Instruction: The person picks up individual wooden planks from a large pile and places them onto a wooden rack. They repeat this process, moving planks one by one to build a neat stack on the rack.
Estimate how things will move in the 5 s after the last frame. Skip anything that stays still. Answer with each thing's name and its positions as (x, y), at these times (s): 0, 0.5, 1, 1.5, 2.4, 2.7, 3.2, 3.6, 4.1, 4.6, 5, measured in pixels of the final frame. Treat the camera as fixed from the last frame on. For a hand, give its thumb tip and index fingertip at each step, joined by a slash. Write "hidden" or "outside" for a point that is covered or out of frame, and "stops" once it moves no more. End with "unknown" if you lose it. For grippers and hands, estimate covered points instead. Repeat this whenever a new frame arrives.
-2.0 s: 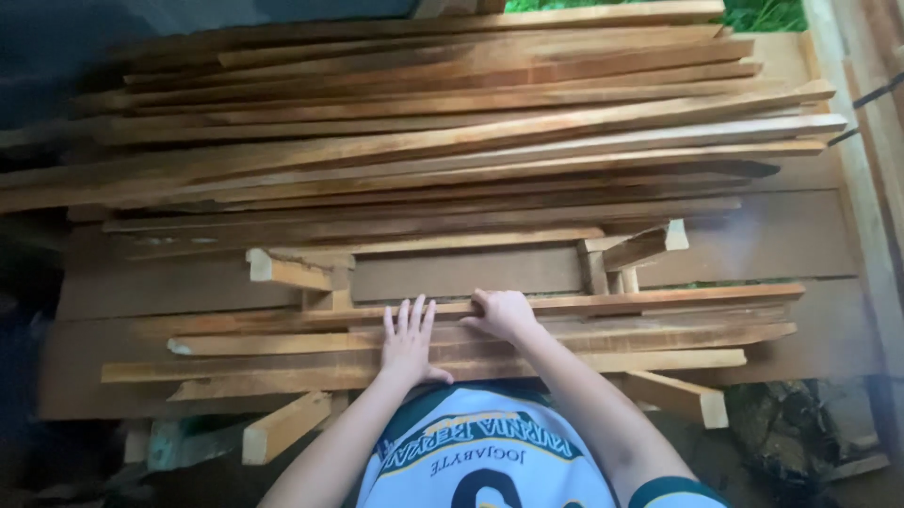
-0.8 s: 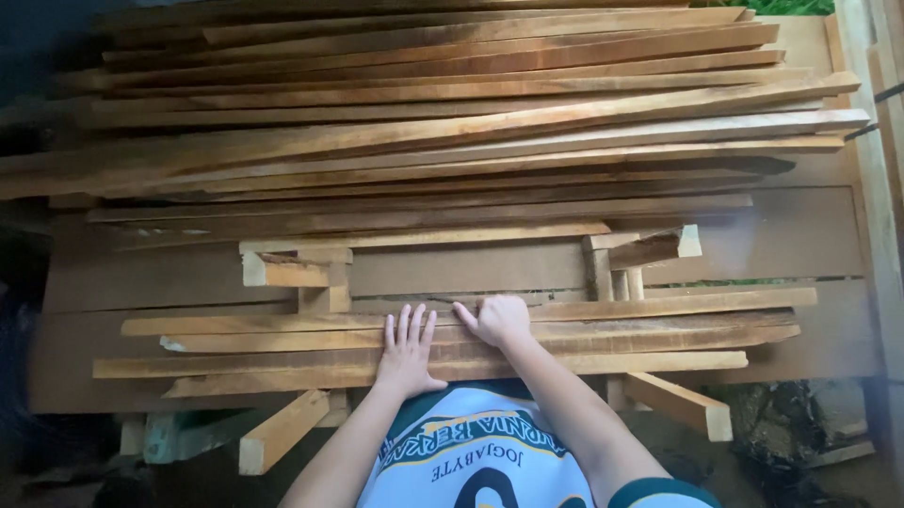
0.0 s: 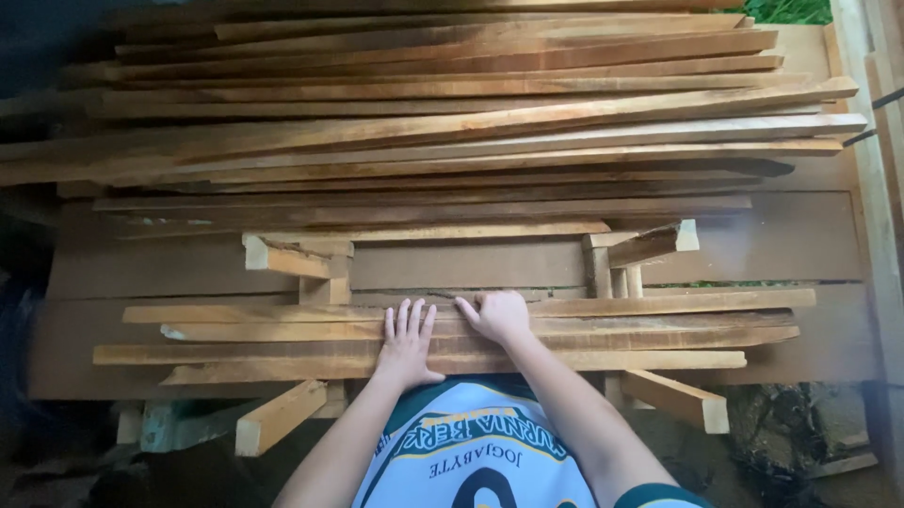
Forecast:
long tan plank: (452, 121) (452, 121) (452, 121) (441, 144) (459, 338) (461, 347) (464, 373) stops
left hand: (439, 380)/(431, 307) (450, 383)/(433, 307) (389, 158)/(356, 118) (354, 165)/(352, 136) (413, 353)/(415, 327) (417, 369)/(411, 343) (417, 392)/(417, 366) (415, 392)/(417, 367) (420, 395)/(416, 367) (419, 394)/(416, 365) (417, 387)/(417, 363)
right hand: (459, 302)/(482, 313) (444, 315)/(480, 318) (477, 137)/(488, 124) (498, 154)/(505, 115) (516, 361)/(524, 332) (515, 366)/(521, 338) (515, 391)/(520, 365) (513, 393)/(515, 368) (510, 388)/(518, 359) (491, 393)/(503, 365) (502, 386)/(504, 361)

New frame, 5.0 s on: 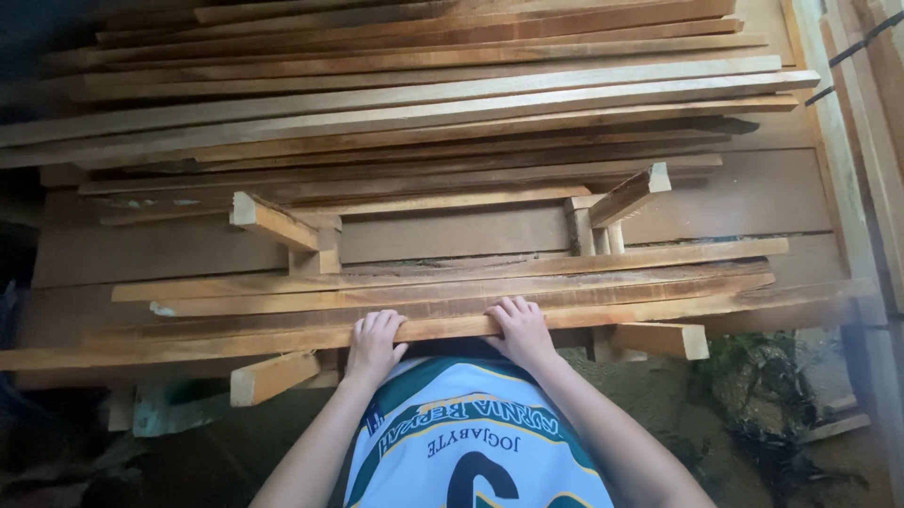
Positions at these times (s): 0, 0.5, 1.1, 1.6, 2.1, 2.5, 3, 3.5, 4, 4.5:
left hand: (405, 347)/(404, 322) (402, 348)/(403, 323) (402, 347)/(401, 324) (404, 348)/(403, 322) (416, 334)/(409, 331) (409, 347)/(410, 321) (427, 347)/(427, 322) (431, 344)/(428, 321) (450, 314)/(431, 312) (368, 141)/(357, 113)
right hand: (489, 340)/(489, 313) (488, 340)/(488, 313) (485, 340)/(485, 315) (489, 339)/(493, 312) (474, 338)/(486, 320) (481, 341)/(481, 312) (464, 330)/(476, 297) (454, 304)/(468, 265) (456, 243)/(463, 238) (462, 136)/(470, 94)

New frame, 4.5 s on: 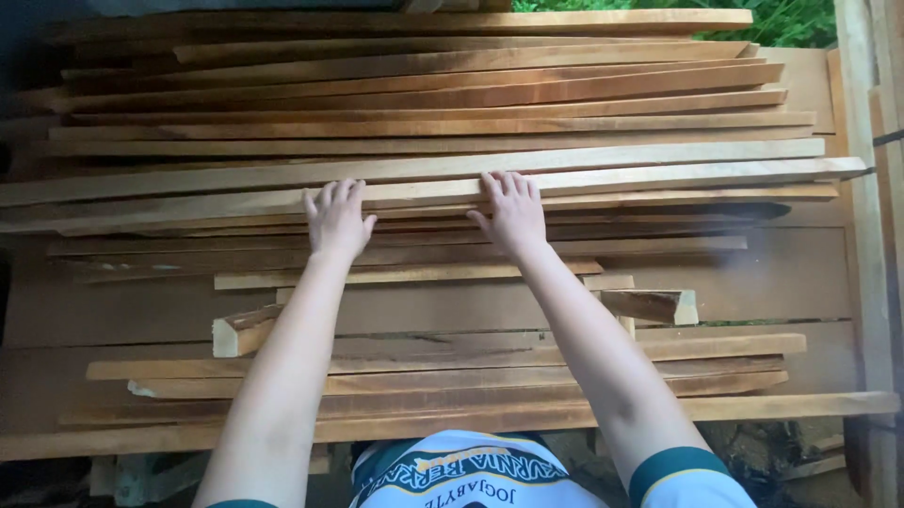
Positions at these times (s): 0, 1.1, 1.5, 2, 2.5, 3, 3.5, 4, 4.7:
long pale plank: (431, 192) (452, 410) stops
left hand: (371, 216)/(360, 183) (405, 421)/(403, 398) (407, 423)/(402, 398) (410, 436)/(406, 401) (413, 434)/(405, 407) (411, 438)/(410, 399) (414, 437)/(411, 396) (409, 441)/(410, 397) (443, 437)/(443, 395)
right hand: (475, 216)/(485, 172) (518, 420)/(520, 394) (513, 418)/(515, 397) (496, 422)/(509, 396) (494, 429)/(510, 405) (489, 430)/(496, 401) (484, 426)/(498, 403) (480, 416)/(494, 399) (468, 390)/(480, 363)

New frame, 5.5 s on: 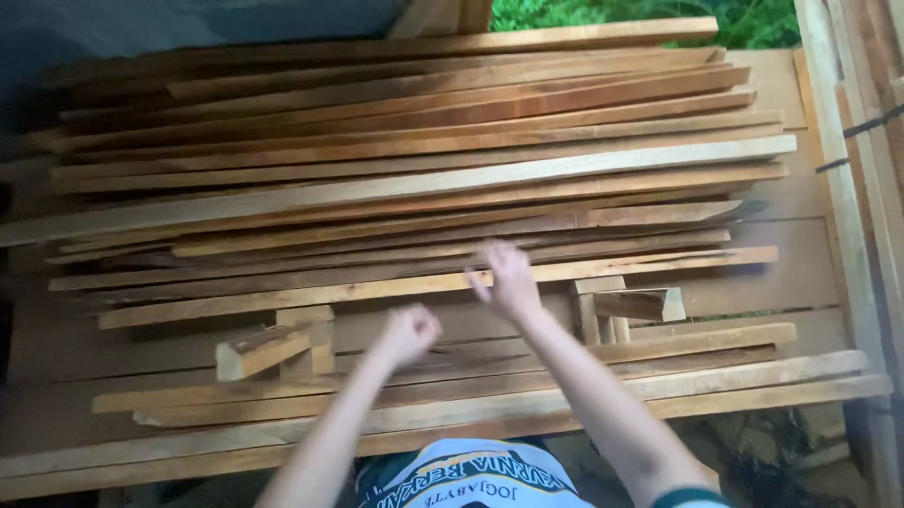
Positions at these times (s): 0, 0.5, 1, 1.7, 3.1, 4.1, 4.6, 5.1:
long pale plank: (424, 183) (428, 211) (463, 315) (453, 392) stops
left hand: (436, 328)/(435, 329) (356, 231)/(345, 213) (420, 333)/(403, 310) (425, 413)/(413, 384) (428, 404)/(418, 382) (423, 419)/(413, 393) (423, 413)/(416, 381) (429, 411)/(421, 385)
right hand: (469, 276)/(479, 254) (491, 220)/(494, 199) (539, 334)/(564, 307) (500, 392)/(508, 381) (481, 400)/(491, 377) (482, 398)/(491, 376) (473, 397)/(475, 376) (474, 396)/(483, 380)

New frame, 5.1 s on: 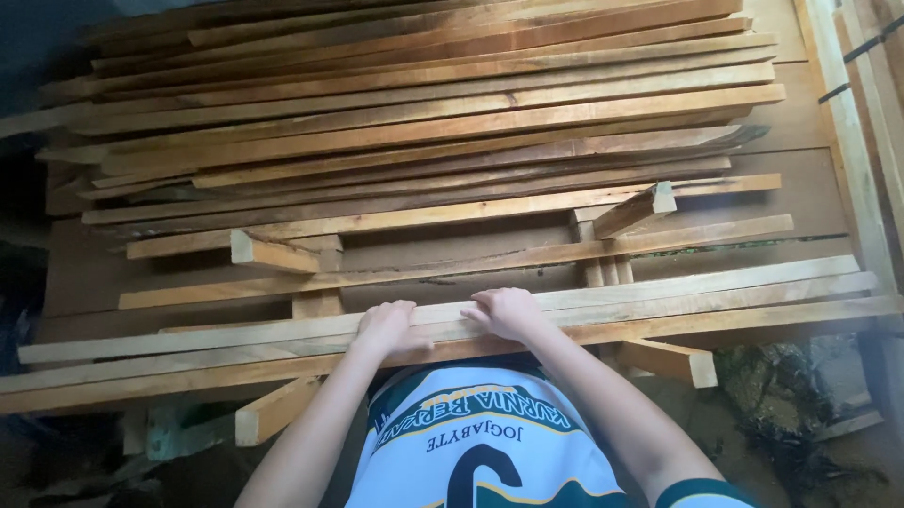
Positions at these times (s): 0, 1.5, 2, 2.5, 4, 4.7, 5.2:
bunch of brown planks: (438, 102) (438, 102) (438, 102) (438, 102) (419, 88) (413, 115) (416, 150)
left hand: (425, 330)/(418, 311) (428, 365)/(415, 305) (430, 365)/(415, 304) (439, 343)/(415, 303) (368, 125)/(354, 95) (382, 173)/(361, 128) (395, 197)/(366, 175)
right hand: (467, 312)/(477, 302) (460, 286)/(479, 298) (471, 299)/(486, 298) (453, 286)/(477, 297) (480, 112)/(487, 79) (461, 152)/(472, 113) (451, 176)/(478, 156)

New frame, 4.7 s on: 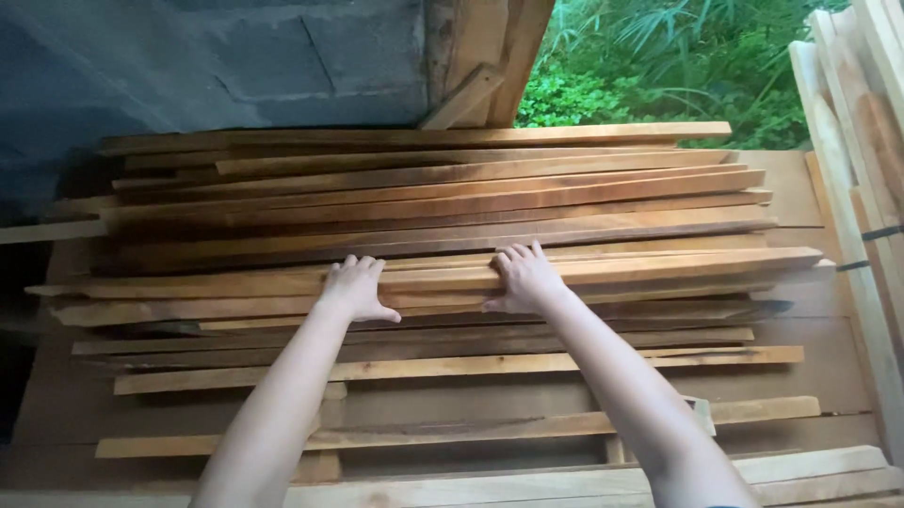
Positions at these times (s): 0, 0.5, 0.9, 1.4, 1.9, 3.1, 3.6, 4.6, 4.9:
bunch of brown planks: (438, 278) (441, 326) (454, 330) stops
reddish-brown plank: (431, 209) (431, 209) (431, 209) (431, 209) (434, 206) (453, 290) stops
thin pale pointed plank: hidden hidden hidden hidden hidden (424, 204) (431, 203) (458, 423) (463, 479)
left hand: (399, 324)/(379, 269) (413, 359)/(381, 322) (394, 298)/(374, 241) (378, 220)/(354, 188) (373, 225)/(352, 195) (361, 214)/(344, 193) (347, 220)/(333, 204) (407, 445)/(377, 426) (423, 503)/(405, 488)
right hand: (484, 312)/(496, 269) (474, 342)/(500, 314) (507, 293)/(513, 233) (500, 221)/(509, 181) (505, 191)/(501, 179) (507, 216)/(517, 183) (507, 212)/(511, 192) (508, 440)/(542, 425) (512, 494)/(525, 469)

